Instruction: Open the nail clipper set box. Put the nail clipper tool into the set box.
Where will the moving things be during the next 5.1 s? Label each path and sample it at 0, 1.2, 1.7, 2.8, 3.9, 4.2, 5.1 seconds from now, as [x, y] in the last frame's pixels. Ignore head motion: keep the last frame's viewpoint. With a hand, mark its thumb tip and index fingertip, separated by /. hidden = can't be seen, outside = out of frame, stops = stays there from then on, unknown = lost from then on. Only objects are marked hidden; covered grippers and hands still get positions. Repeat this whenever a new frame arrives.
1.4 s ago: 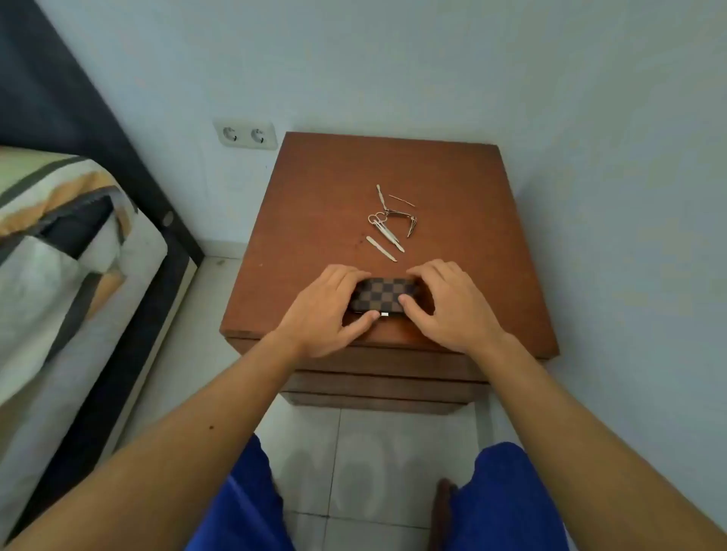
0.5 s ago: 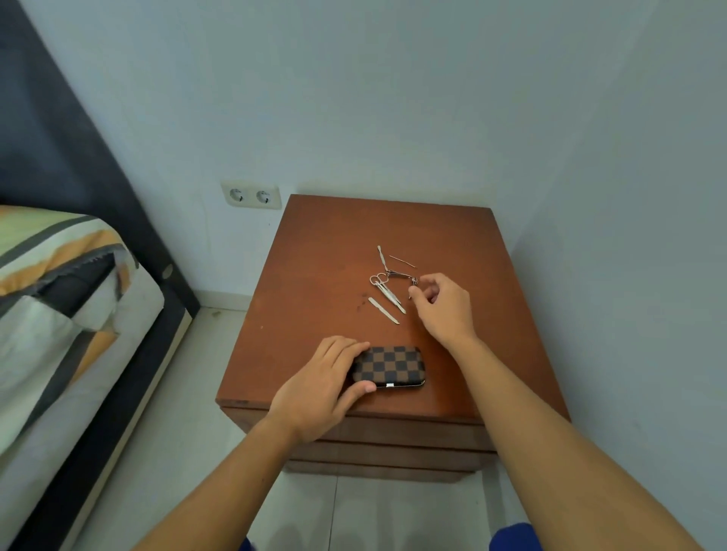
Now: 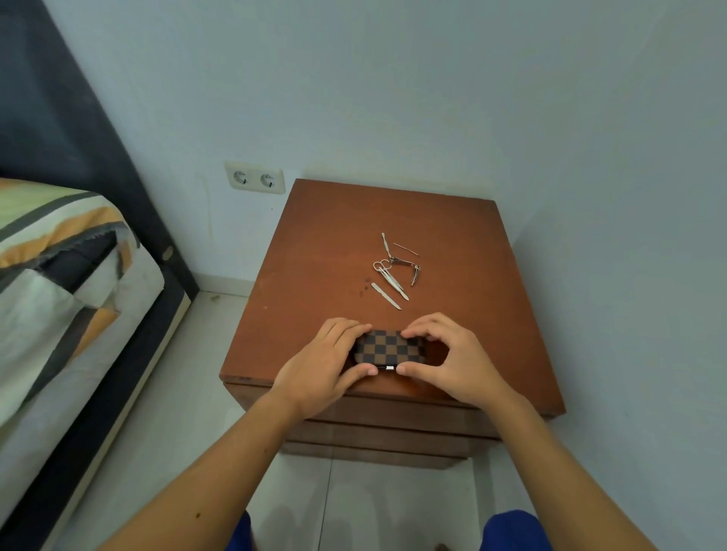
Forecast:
checkered manicure case: [390, 349] [390, 334] [389, 340] [389, 338] [396, 346] stops
silver nail clipper: [415, 275] [415, 275] [415, 275] [419, 295] [442, 341] [424, 329] [423, 349]
left hand: [375, 361]/[368, 321] [374, 363]/[363, 312] [380, 365]/[363, 314] [368, 355]/[365, 312] [365, 326]/[358, 313] [372, 368]/[360, 312] [372, 371]/[361, 308]
right hand: [399, 368]/[403, 337] [405, 304]/[406, 302] [406, 304]/[407, 297] [416, 299]/[417, 285] [438, 349]/[443, 331] [424, 324]/[425, 311] [420, 365]/[417, 335]

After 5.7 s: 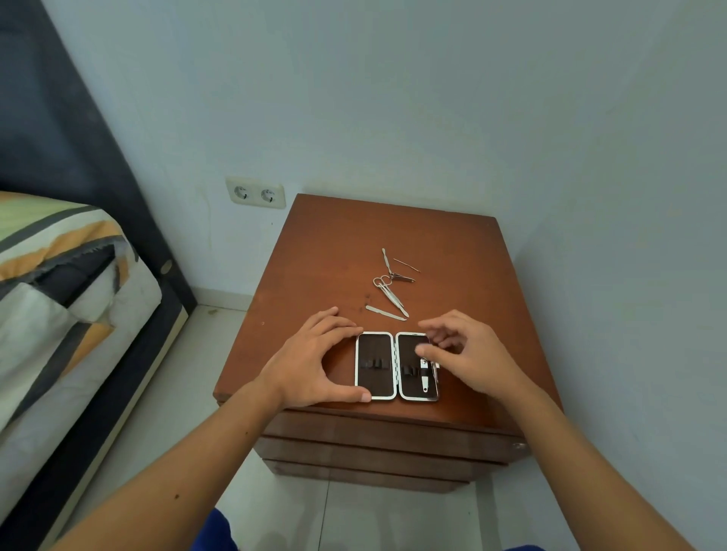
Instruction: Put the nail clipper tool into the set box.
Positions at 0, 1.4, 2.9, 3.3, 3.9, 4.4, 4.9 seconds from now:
silver nail clipper: [402, 277] [405, 345] [407, 371] stops
small nail scissors: [386, 287] [386, 287] [386, 287] [379, 287] [389, 286] [388, 287] [402, 282]
metal tweezers: [395, 300] [395, 300] [392, 296] [382, 294] [389, 304] stops
right hand: [418, 350]/[416, 326] [406, 343]/[401, 330] [402, 303]/[399, 300] [384, 295]/[386, 297] [384, 292]/[387, 299] [382, 289]/[394, 280] [396, 278]/[409, 272]

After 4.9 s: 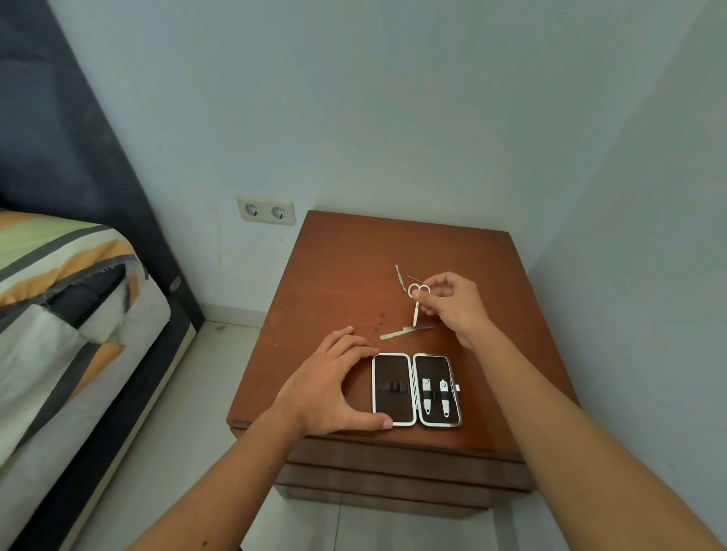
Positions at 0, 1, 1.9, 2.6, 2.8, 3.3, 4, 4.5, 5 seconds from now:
small nail scissors: [417, 301] [437, 356] [437, 386] [440, 392] [441, 393] [436, 398] stops
metal tweezers: [419, 328] [419, 328] [419, 328] [419, 328] [419, 328] [419, 328] [431, 331] [404, 349] [394, 361]
right hand: [411, 297]/[424, 291] [433, 346]/[443, 340] [433, 369]/[440, 364] [431, 405]/[431, 368] [433, 406]/[430, 369] [441, 349]/[437, 337] [432, 331]/[431, 326] [402, 340]/[400, 310] [394, 358]/[393, 326]

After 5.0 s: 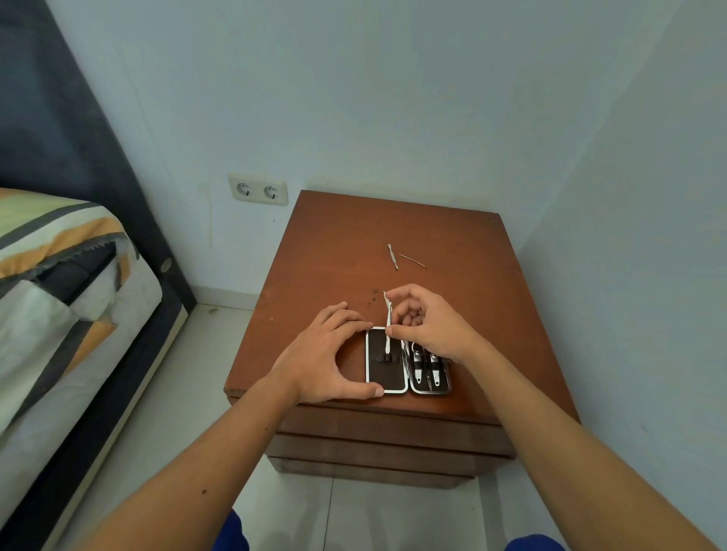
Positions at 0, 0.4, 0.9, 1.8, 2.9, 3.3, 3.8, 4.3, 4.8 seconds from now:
metal tweezers: [387, 328] [388, 347] [388, 359] stops
flat metal nail file: [386, 300] [386, 300] [386, 300] [381, 298] [397, 344] [397, 355] [397, 367] [395, 353] [395, 353]
right hand: [387, 331]/[386, 301] [388, 348]/[385, 319] [387, 383]/[386, 335] [388, 315]/[375, 282] [389, 353]/[389, 322] [393, 371]/[393, 333] [395, 380]/[395, 348] [397, 306]/[398, 292] [395, 264]/[389, 238]

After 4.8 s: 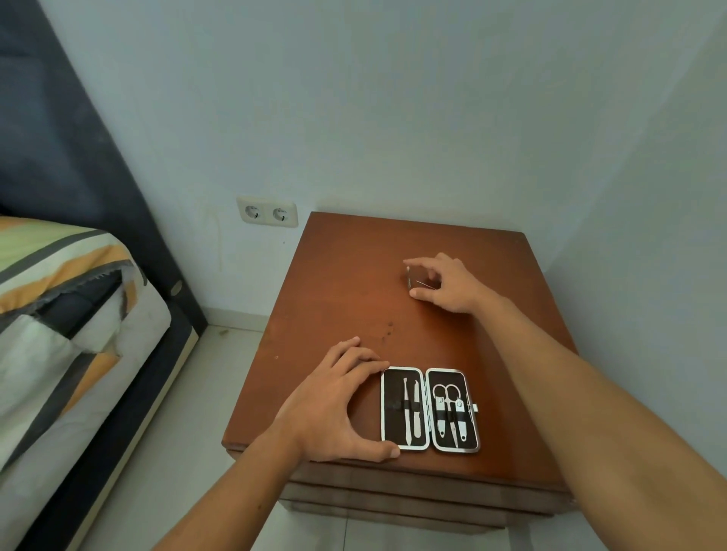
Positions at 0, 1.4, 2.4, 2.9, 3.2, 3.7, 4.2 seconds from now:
metal cuticle pusher: [409, 277] [395, 300] [390, 369] [388, 389] [388, 399] [390, 403] [389, 408]
right hand: [411, 291]/[405, 263] [397, 313]/[394, 284] [393, 379]/[388, 345] [386, 411]/[384, 359] [389, 423]/[385, 369] [388, 429]/[385, 371] [393, 408]/[394, 361]

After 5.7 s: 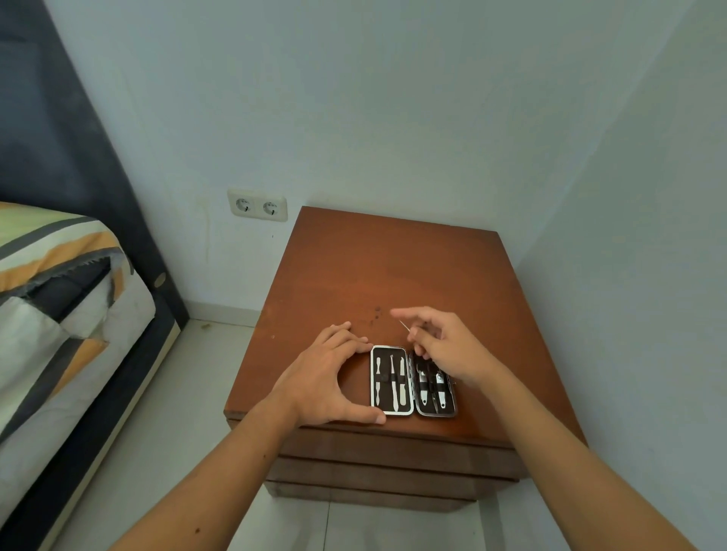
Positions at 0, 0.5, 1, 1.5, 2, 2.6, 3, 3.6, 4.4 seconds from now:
silver nail clipper: [441, 390] [441, 390] [441, 390] [441, 390] hidden hidden hidden hidden [452, 368]
silver nail clipper: [423, 387] [423, 387] [423, 387] [423, 387] hidden hidden hidden hidden [435, 375]
small nail scissors: [431, 381] [431, 381] hidden hidden hidden hidden hidden hidden [439, 365]
metal tweezers: [393, 383] [393, 383] [393, 383] [393, 383] hidden hidden hidden hidden [409, 382]
flat metal nail file: [402, 383] [402, 383] [402, 383] [402, 383] hidden hidden hidden hidden [422, 383]
thin metal ear pick: [407, 328] [402, 317] [388, 345] [387, 352] [388, 365] [387, 371] [388, 377] [388, 377] [397, 381]
right hand: [415, 329]/[392, 311] [403, 324]/[393, 306] [386, 343]/[386, 328] [385, 357]/[382, 338] [384, 384]/[384, 336] [386, 387]/[383, 352] [386, 399]/[381, 357] [388, 397]/[383, 348] [455, 370]/[445, 340]

